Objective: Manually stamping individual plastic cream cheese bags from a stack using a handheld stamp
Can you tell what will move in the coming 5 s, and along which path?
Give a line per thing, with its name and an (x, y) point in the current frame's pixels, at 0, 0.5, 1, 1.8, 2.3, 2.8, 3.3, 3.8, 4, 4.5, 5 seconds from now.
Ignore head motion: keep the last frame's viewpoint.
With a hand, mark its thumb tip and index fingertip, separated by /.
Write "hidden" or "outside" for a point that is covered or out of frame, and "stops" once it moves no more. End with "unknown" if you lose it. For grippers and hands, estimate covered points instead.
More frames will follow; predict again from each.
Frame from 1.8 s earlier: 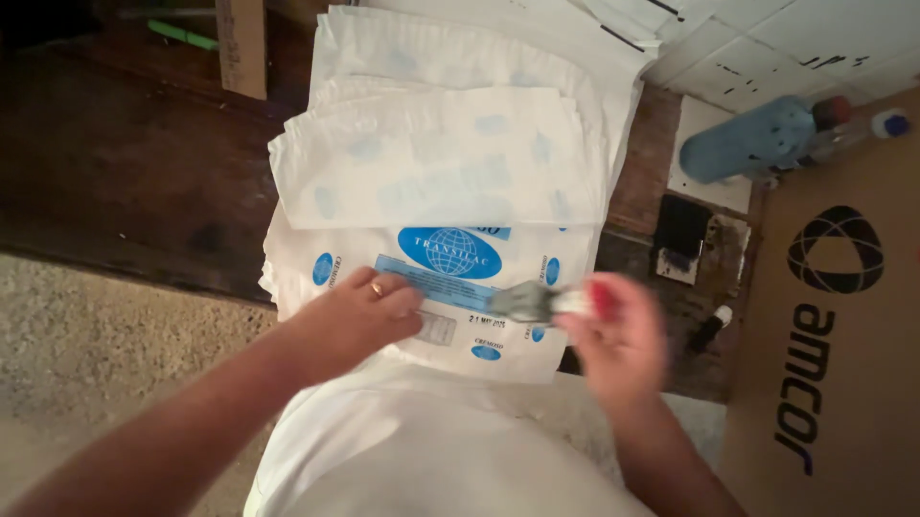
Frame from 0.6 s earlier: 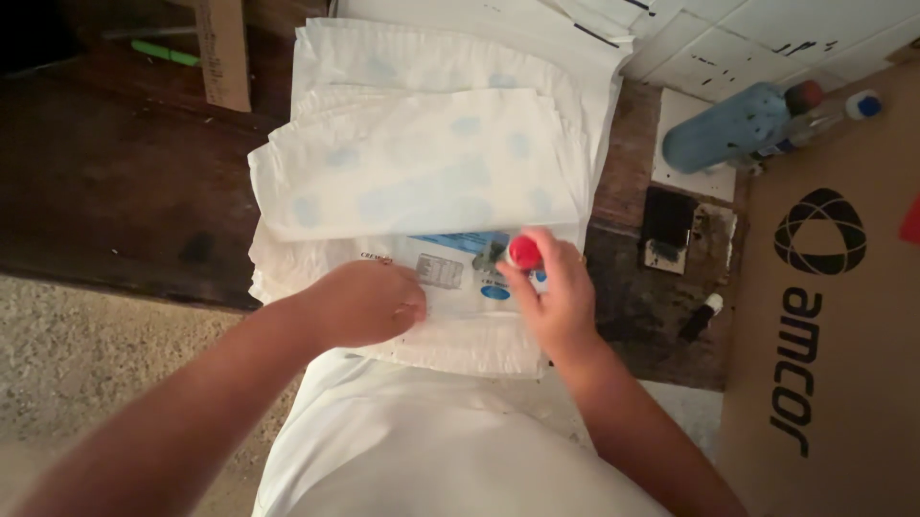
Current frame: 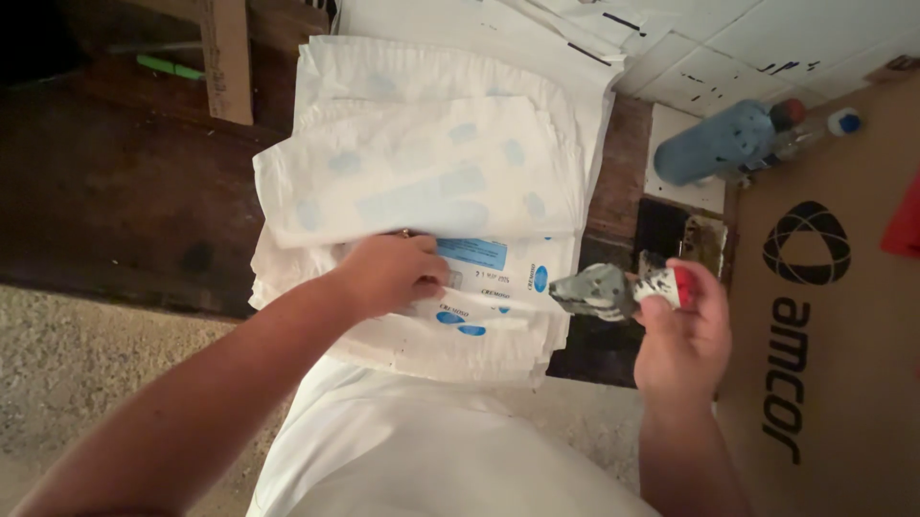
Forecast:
grey date stamp with red knob: (625, 290) (483, 278) (457, 284) (717, 241) (692, 231) (500, 296) (597, 275) (552, 333) (497, 299) (574, 256) (587, 315)
white plastic bag with blue print: (438, 261) (441, 207) (435, 235) hidden hidden hidden hidden hidden hidden hidden hidden
white plastic bag with blue print: hidden hidden (423, 274) (434, 197) (424, 189) (424, 189) (424, 189) (424, 189) hidden hidden hidden
white plastic bag with blue print: hidden hidden hidden (428, 273) (428, 273) (428, 273) (425, 276) (431, 253) (425, 181) stops
left hand: (435, 292)/(433, 285) (446, 204)/(436, 200) (402, 350)/(404, 338) (389, 177)/(391, 175) (412, 276)/(422, 262) (365, 348)/(395, 307) (381, 327)/(380, 324) (381, 234)/(383, 246) (357, 158)/(339, 141) (392, 311)/(405, 286) (404, 275)/(402, 287)
right hand: (644, 297)/(678, 266) (481, 294)/(511, 258) (452, 297)/(472, 266) (732, 245)/(767, 220) (704, 236)/(736, 214) (498, 309)/(524, 271) (607, 287)/(650, 250) (567, 344)/(594, 306) (490, 314)/(519, 281) (588, 268)/(619, 230) (597, 329)/(625, 287)

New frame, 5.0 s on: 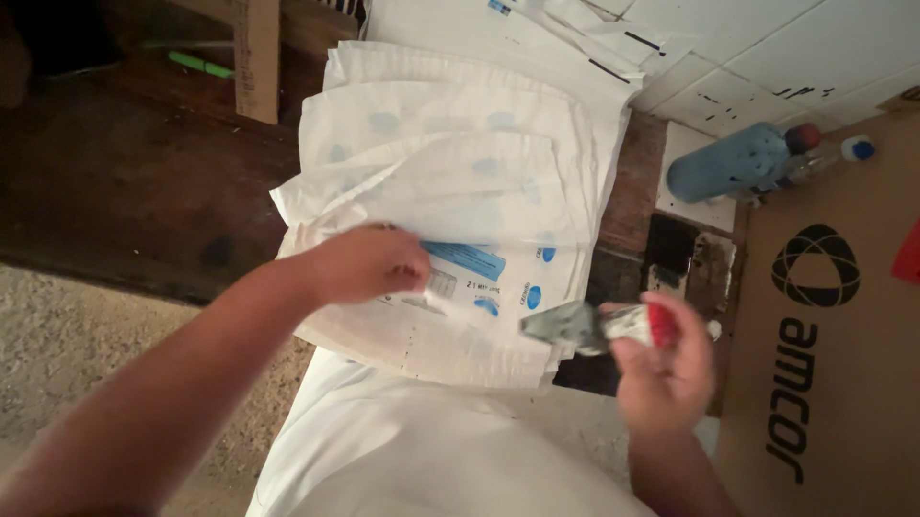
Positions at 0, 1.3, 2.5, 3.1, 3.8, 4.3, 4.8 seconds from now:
grey date stamp with red knob: (599, 326) (486, 303) (707, 248) (482, 326) (655, 332) (524, 289) (589, 264)
white plastic bag with blue print: hidden (440, 278) (460, 172) (441, 168) (441, 168) hidden hidden
white plastic bag with blue print: hidden hidden (436, 269) (436, 269) (436, 267) (441, 197) (441, 197)
white plastic bag with blue print: hidden hidden hidden hidden hidden (448, 280) (424, 281)
left hand: (419, 279)/(416, 290) (434, 197)/(424, 163) (364, 121)/(349, 109) (366, 346)/(389, 323) (384, 260)/(404, 273) (439, 281)/(437, 273) (490, 345)/(490, 340)
right hand: (609, 341)/(638, 301) (477, 311)/(499, 285) (718, 253)/(744, 229) (480, 348)/(502, 320) (674, 337)/(708, 304) (528, 301)/(561, 267) (622, 264)/(641, 247)

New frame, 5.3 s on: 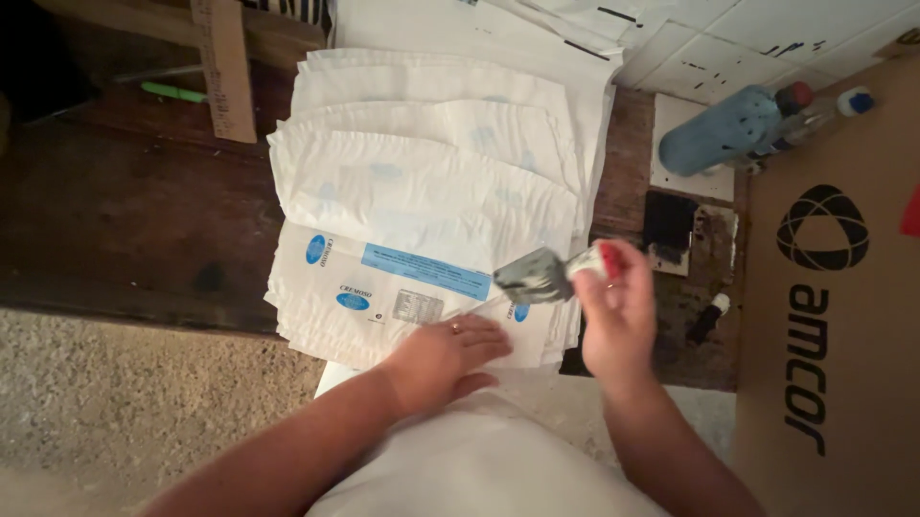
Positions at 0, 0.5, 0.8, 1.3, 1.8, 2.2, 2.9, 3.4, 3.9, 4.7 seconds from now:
grey date stamp with red knob: (556, 271) (465, 300) (526, 268) (722, 227) (702, 229) (662, 267) (574, 257) (557, 311) (507, 270) (592, 294)
white plastic bag with blue print: (417, 284) (419, 286) (419, 286) (419, 286) (436, 239) (454, 166) (432, 164) (432, 164) hidden hidden
white plastic bag with blue print: hidden hidden hidden hidden (458, 285) (458, 285) (424, 265) (422, 221) (448, 171) (442, 174)
left hand: (498, 374)/(505, 354) (470, 374)/(496, 368) (478, 387)/(492, 366) (409, 348)/(429, 332) (392, 225)/(398, 247) (415, 116)/(429, 97) (378, 306)/(378, 297) (392, 216)/(395, 224) (362, 147)/(359, 131) (404, 296)/(416, 272)
right hand: (579, 274)/(605, 246) (454, 314)/(473, 286) (536, 278)/(575, 236) (737, 232)/(764, 203) (712, 235)/(738, 208) (671, 274)/(702, 241) (585, 269)/(620, 240) (570, 327)/(610, 292) (508, 282)/(540, 252) (612, 307)/(650, 279)

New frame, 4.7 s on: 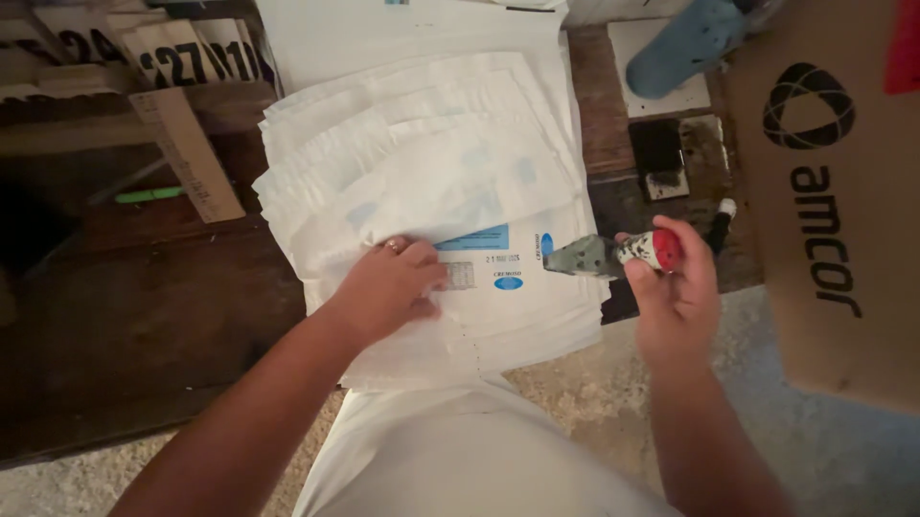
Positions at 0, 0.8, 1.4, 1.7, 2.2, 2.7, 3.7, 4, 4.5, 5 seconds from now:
grey date stamp with red knob: (612, 254) (620, 276) (549, 193) (722, 144) (689, 145) (708, 150) (539, 198) (541, 193) (603, 216) (540, 245)
white plastic bag with blue print: (457, 266) (456, 243) (459, 186) (459, 186) (459, 186) (459, 186) hidden hidden hidden hidden
white plastic bag with blue print: hidden hidden (477, 252) (477, 252) (477, 252) (456, 249) (433, 213) (433, 213) hidden hidden
white plastic bag with blue print: hidden hidden hidden hidden hidden hidden (458, 266) (458, 266) (455, 255) (441, 224)
left hand: (432, 308)/(436, 282) (442, 254)/(435, 256) (443, 309)/(449, 273) (439, 290)/(435, 281) (389, 313)/(400, 275) (396, 275)/(390, 285) (427, 430)/(454, 406) (453, 320)/(445, 313) (441, 288)/(438, 284) (424, 233)/(418, 232)
right hand: (636, 262)/(663, 223) (635, 288)/(665, 244) (559, 195)/(579, 156) (731, 149)/(765, 116) (695, 154)/(723, 116) (733, 158)/(753, 125) (565, 185)/(576, 161) (574, 175)/(570, 163) (642, 204)/(640, 176) (552, 254)/(572, 211)

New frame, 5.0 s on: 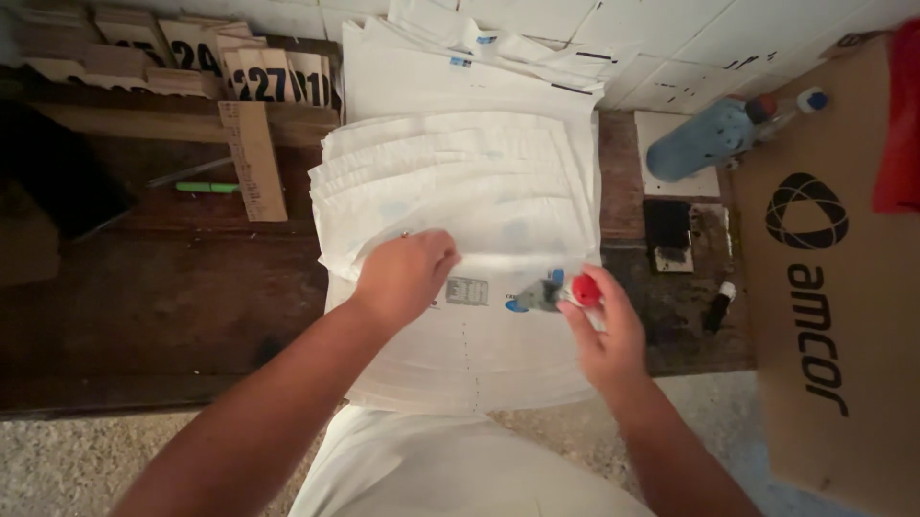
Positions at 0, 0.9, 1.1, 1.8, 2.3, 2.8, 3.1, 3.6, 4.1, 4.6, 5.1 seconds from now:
grey date stamp with red knob: (556, 293) (607, 283) (605, 301) (598, 244) (555, 298) (616, 230) (727, 226) (703, 224) (574, 280) (592, 262) (529, 284)
white plastic bag with blue print: (467, 258) (463, 231) hidden hidden hidden hidden hidden hidden hidden hidden hidden
white plastic bag with blue print: (467, 297) (480, 289) (482, 284) (468, 236) hidden hidden hidden hidden hidden hidden hidden
white plastic bag with blue print: hidden hidden hidden (478, 283) (465, 247) (467, 226) hidden hidden hidden hidden hidden
white plastic bag with blue print: hidden hidden hidden hidden (473, 293) (473, 293) (479, 284) (476, 241) (466, 237) hidden hidden
white plastic bag with blue print: hidden hidden hidden hidden hidden hidden hidden (474, 297) (474, 297) (476, 290) (477, 268)
left hand: (450, 264)/(444, 263) (465, 307)/(464, 296) (472, 291)/(468, 285) (463, 314)/(465, 302) (459, 264)/(457, 262) (470, 334)/(468, 298) (463, 311)/(459, 306) (457, 255)/(447, 249) (451, 328)/(472, 284) (462, 309)/(457, 302) (470, 319)/(485, 304)
right hand: (567, 304)/(591, 267) (636, 291)/(656, 259) (622, 313)/(645, 279) (615, 246)/(643, 213) (564, 309)/(586, 272) (628, 229)/(655, 198) (735, 232)/(766, 204) (704, 229)/(733, 203) (580, 287)/(603, 245) (601, 272)/(628, 235) (523, 297)/(541, 261)

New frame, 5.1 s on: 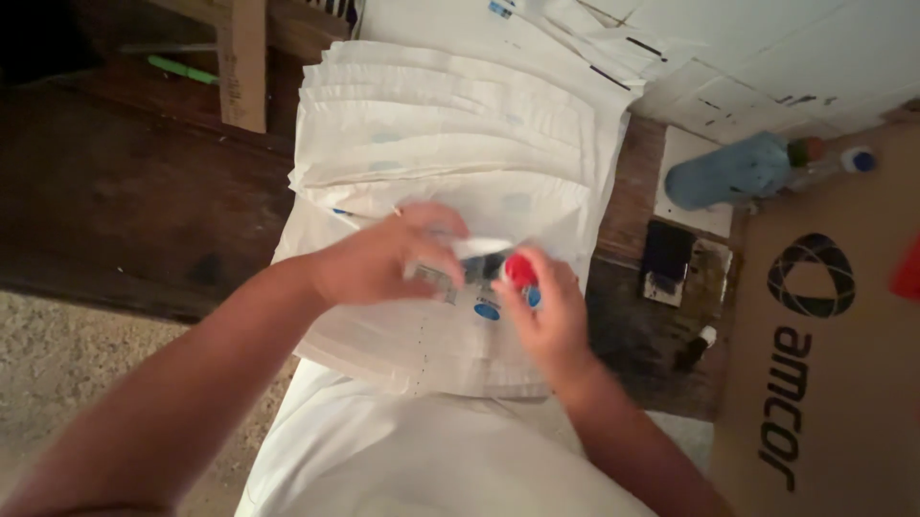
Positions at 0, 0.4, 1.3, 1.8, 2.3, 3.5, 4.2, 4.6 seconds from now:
grey date stamp with red knob: (503, 269) (620, 286) (624, 297) (503, 282) (717, 251) (517, 295) (525, 315) (533, 278)
white plastic bag with blue print: hidden (449, 272) (454, 212) hidden hidden hidden hidden hidden
white plastic bag with blue print: hidden hidden (444, 275) (462, 206) (452, 194) hidden hidden hidden
white plastic bag with blue print: hidden hidden hidden (447, 293) (442, 273) (450, 202) hidden hidden
white plastic bag with blue print: hidden hidden hidden hidden hidden (445, 280) (448, 227) (451, 208)
left hand: (431, 289)/(451, 277) (435, 278)/(438, 274) (425, 296)/(425, 290) (452, 247)/(468, 197) (419, 296)/(422, 283) (399, 323)/(436, 287) (440, 226)/(432, 229) (415, 341)/(448, 302)
right hand: (494, 281)/(522, 247) (636, 292)/(674, 261) (638, 303)/(677, 268) (494, 289)/(522, 257) (730, 258)/(770, 238) (505, 310)/(532, 277) (523, 333)/(559, 296) (545, 284)/(575, 250)

